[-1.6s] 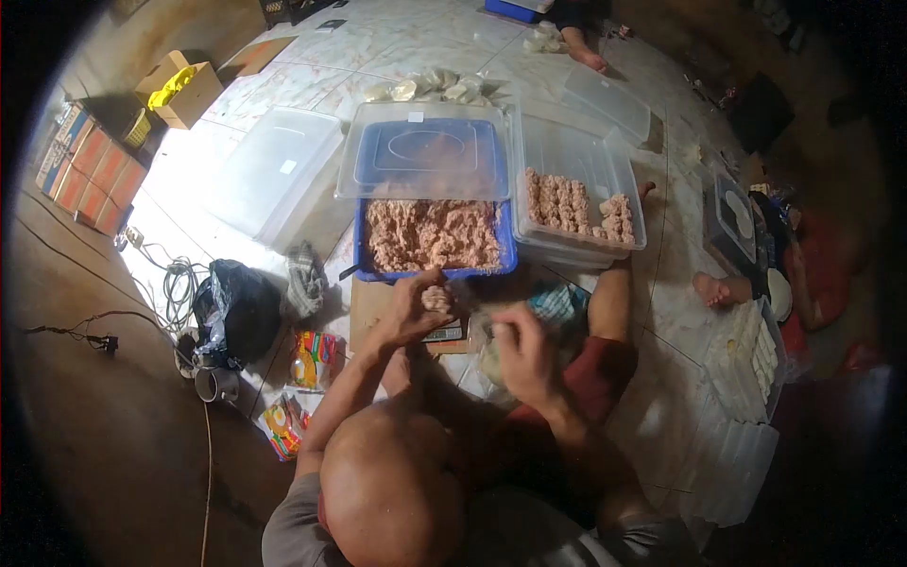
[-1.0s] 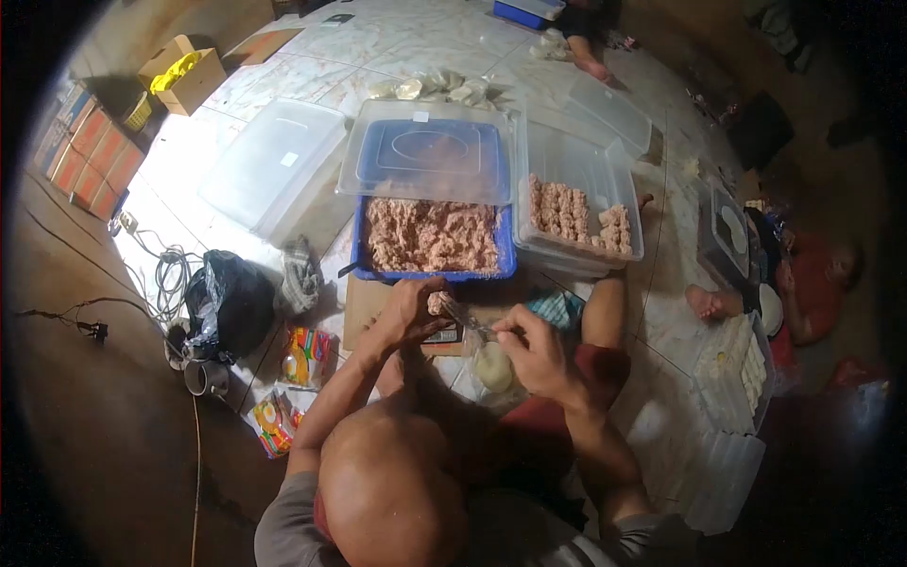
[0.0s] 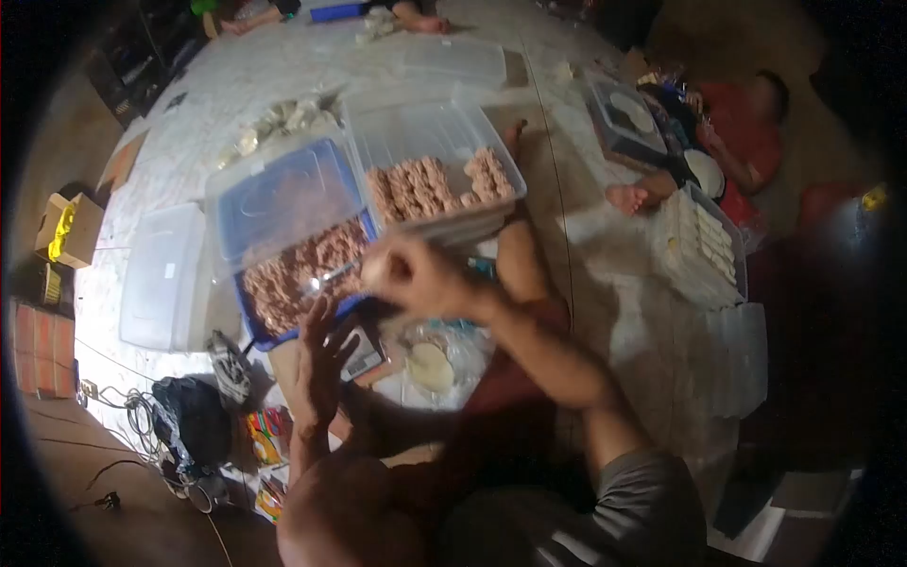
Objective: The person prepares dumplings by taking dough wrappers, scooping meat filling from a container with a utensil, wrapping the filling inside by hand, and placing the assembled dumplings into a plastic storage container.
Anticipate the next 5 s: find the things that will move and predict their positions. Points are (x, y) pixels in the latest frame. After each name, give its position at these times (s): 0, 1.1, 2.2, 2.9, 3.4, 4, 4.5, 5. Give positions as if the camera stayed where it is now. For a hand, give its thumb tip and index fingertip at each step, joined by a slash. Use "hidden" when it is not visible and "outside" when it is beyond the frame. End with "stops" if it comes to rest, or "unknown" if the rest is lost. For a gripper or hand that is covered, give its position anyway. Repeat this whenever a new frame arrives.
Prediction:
meat dumpling: (377, 269) (474, 170) (468, 161) stops
teal checked cloth: (482, 269) (482, 269) (482, 269) (425, 269) (340, 214) (325, 308) (447, 276) (455, 297)
left hand: (299, 346)/(328, 308) (376, 355)/(374, 352) (387, 366)/(385, 361) (302, 325)/(351, 312) (333, 317)/(339, 270) (273, 270)/(315, 240) (367, 346)/(369, 338) (417, 375)/(417, 363)
right hand: (373, 283)/(370, 256) (462, 157)/(463, 143) (481, 152)/(465, 146) (443, 284)/(451, 267) (343, 212)/(351, 196) (337, 303)/(342, 272) (450, 266)/(463, 256) (333, 267)/(328, 258)

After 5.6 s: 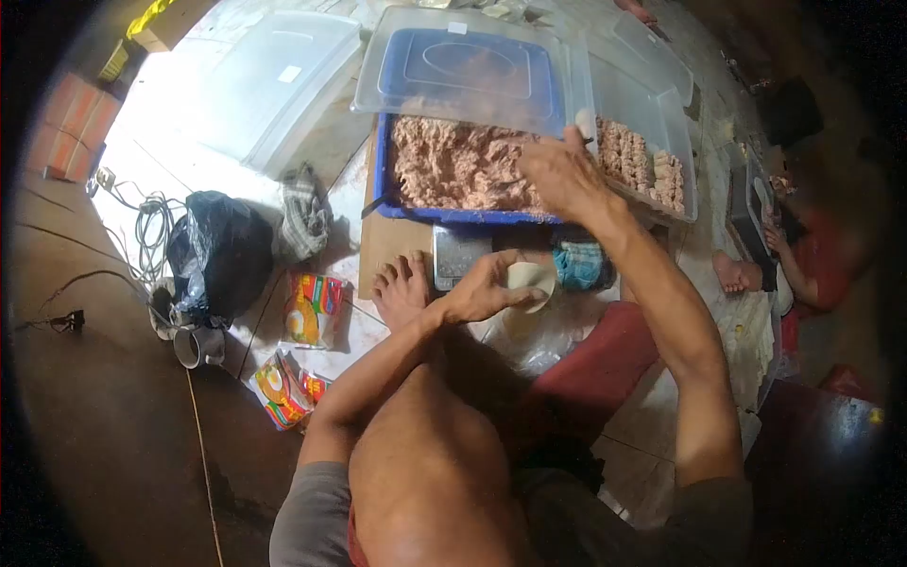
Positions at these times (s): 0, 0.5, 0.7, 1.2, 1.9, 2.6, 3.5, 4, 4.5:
metal fork: (519, 182) (547, 187) (571, 179) (489, 258) (493, 198) (497, 269) (532, 249) (523, 251) (501, 278)
round dumpling wrapper with filling: (530, 285) (509, 279) (520, 253) (468, 238) (461, 271) (459, 257) (508, 246) (509, 250) (478, 248)
left hand: (544, 294)/(539, 286) (520, 271)/(521, 266) (473, 205)/(521, 218) (412, 193)/(480, 186) (431, 227)/(478, 242) (434, 214)/(482, 224) (466, 192)/(529, 217) (481, 203)/(530, 229) (428, 210)/(497, 216)
right hand: (528, 169)/(525, 173) (582, 182)/(578, 185) (608, 190)/(597, 181) (555, 285)/(539, 273) (541, 207)/(535, 206) (558, 276)/(542, 272) (588, 258)/(572, 247) (589, 274)/(577, 261) (553, 309)/(544, 299)

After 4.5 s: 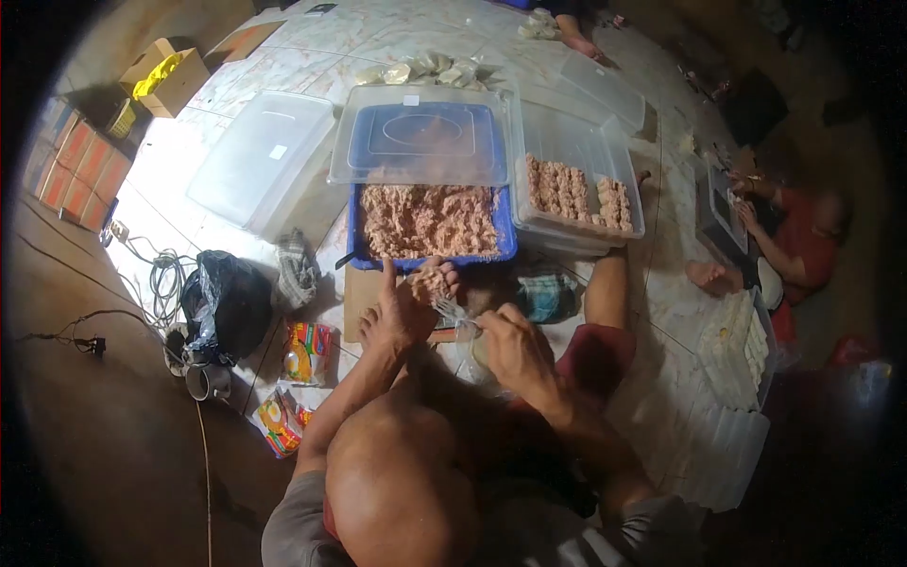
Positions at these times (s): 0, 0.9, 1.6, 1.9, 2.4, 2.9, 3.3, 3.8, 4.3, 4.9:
metal fork: (456, 312) (460, 230) (459, 281) (489, 270) (527, 219) (664, 387) (599, 446) (598, 469) (588, 451) (651, 372)
round dumpling wrapper with filling: (429, 286) (422, 272) (441, 270) (475, 289) (419, 261) (551, 377) (560, 386) (552, 367) (549, 363) (469, 312)
left hand: (386, 259)/(443, 258) (379, 239)/(436, 241) (405, 232)/(448, 238) (450, 259)/(467, 263) (433, 277)/(432, 255) (681, 360)/(688, 341) (727, 355)/(735, 336) (732, 340)/(742, 318) (714, 375)/(730, 352) (556, 376)/(565, 341)
right hand: (493, 328)/(485, 321) (493, 252)/(486, 244) (503, 294)/(493, 285) (496, 289)/(492, 290) (531, 277)/(543, 267) (655, 397)/(659, 393) (591, 455)/(589, 449) (586, 488)/(573, 489) (590, 461)/(578, 460) (632, 400)/(630, 401)

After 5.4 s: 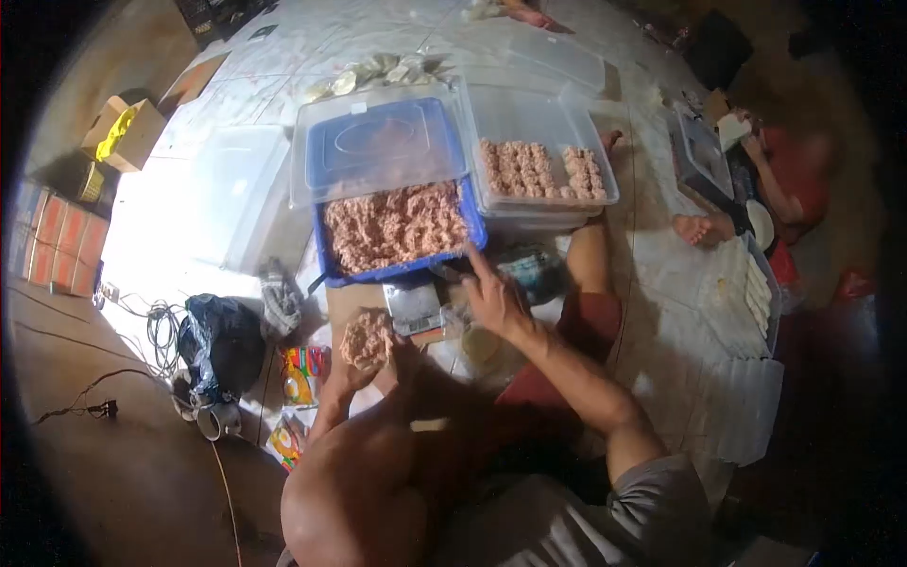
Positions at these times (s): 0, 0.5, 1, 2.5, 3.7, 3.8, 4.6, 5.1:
metal fork: (451, 274) (461, 304) (462, 294) hidden (452, 251) (461, 265) (457, 292) (447, 287)
round dumpling wrapper with filling: (367, 339) (408, 273) (398, 273) (425, 289) (391, 294) (383, 291) (413, 292) (414, 292)
left hand: (393, 343)/(388, 325) (444, 283)/(430, 272) (442, 289)/(419, 272) (456, 309)/(436, 276) (430, 315)/(412, 294) (422, 312)/(405, 294) (430, 312)/(420, 280) (429, 303)/(417, 276)
right hand: (471, 281)/(473, 243) (475, 320)/(467, 322) (472, 331)/(467, 340) (455, 329)/(455, 332) (464, 275)/(461, 281) (471, 288)/(470, 290) (472, 312)/(467, 305) (466, 303)/(465, 300)

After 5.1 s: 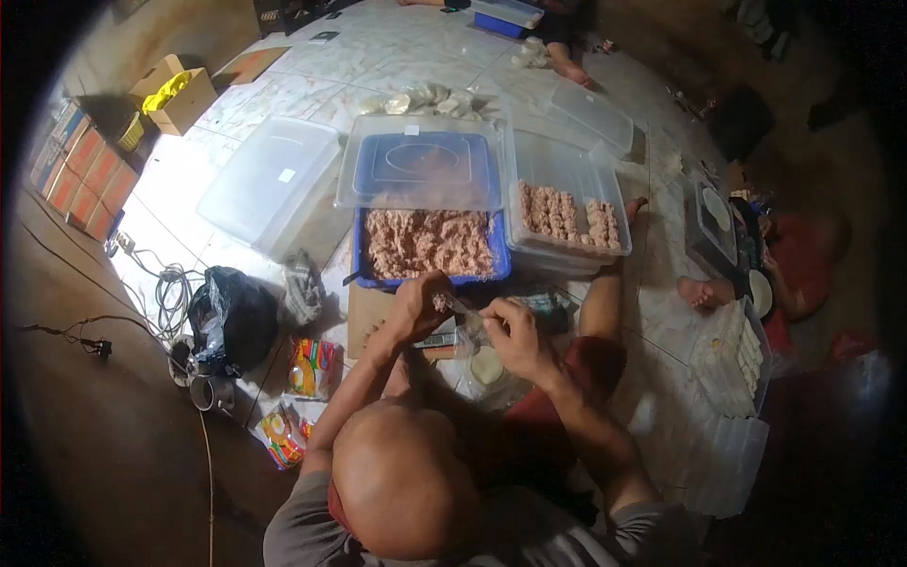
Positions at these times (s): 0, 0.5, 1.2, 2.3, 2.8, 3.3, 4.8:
metal fork: (465, 309) (447, 303) (462, 253) (462, 253) hidden hidden hidden
round dumpling wrapper with filling: (442, 302) (438, 296) (594, 217) (586, 226) stops
round dumpling wrapper with filling: (486, 366) (486, 366) (486, 366) (488, 358) (472, 331) (472, 344) (433, 332)
left hand: (455, 313)/(449, 288) (456, 308)/(444, 290) (481, 335)/(480, 326) (486, 370)/(492, 354) (470, 328)/(473, 328) (479, 342)/(476, 336) (411, 308)/(431, 314)
right hand: (494, 314)/(493, 312) (489, 308)/(485, 303) (581, 225)/(579, 218) (485, 231)/(485, 228) (480, 225)/(480, 221) (470, 225)/(465, 221) (450, 235)/(446, 237)

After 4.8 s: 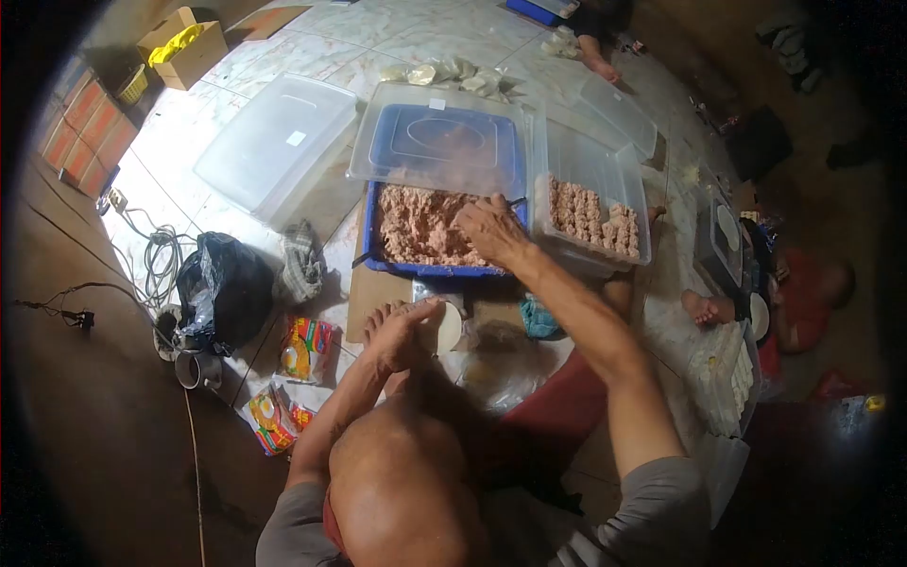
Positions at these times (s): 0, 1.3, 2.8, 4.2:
round dumpling wrapper with filling: (444, 325) (444, 305) (455, 287) (453, 299)
left hand: (422, 297)/(442, 304) (419, 254)/(476, 286) (416, 252)/(469, 260) (417, 256)/(475, 273)
right hand: (472, 223)/(468, 224) (512, 315)/(504, 311) (508, 325)/(502, 316) (515, 334)/(508, 329)

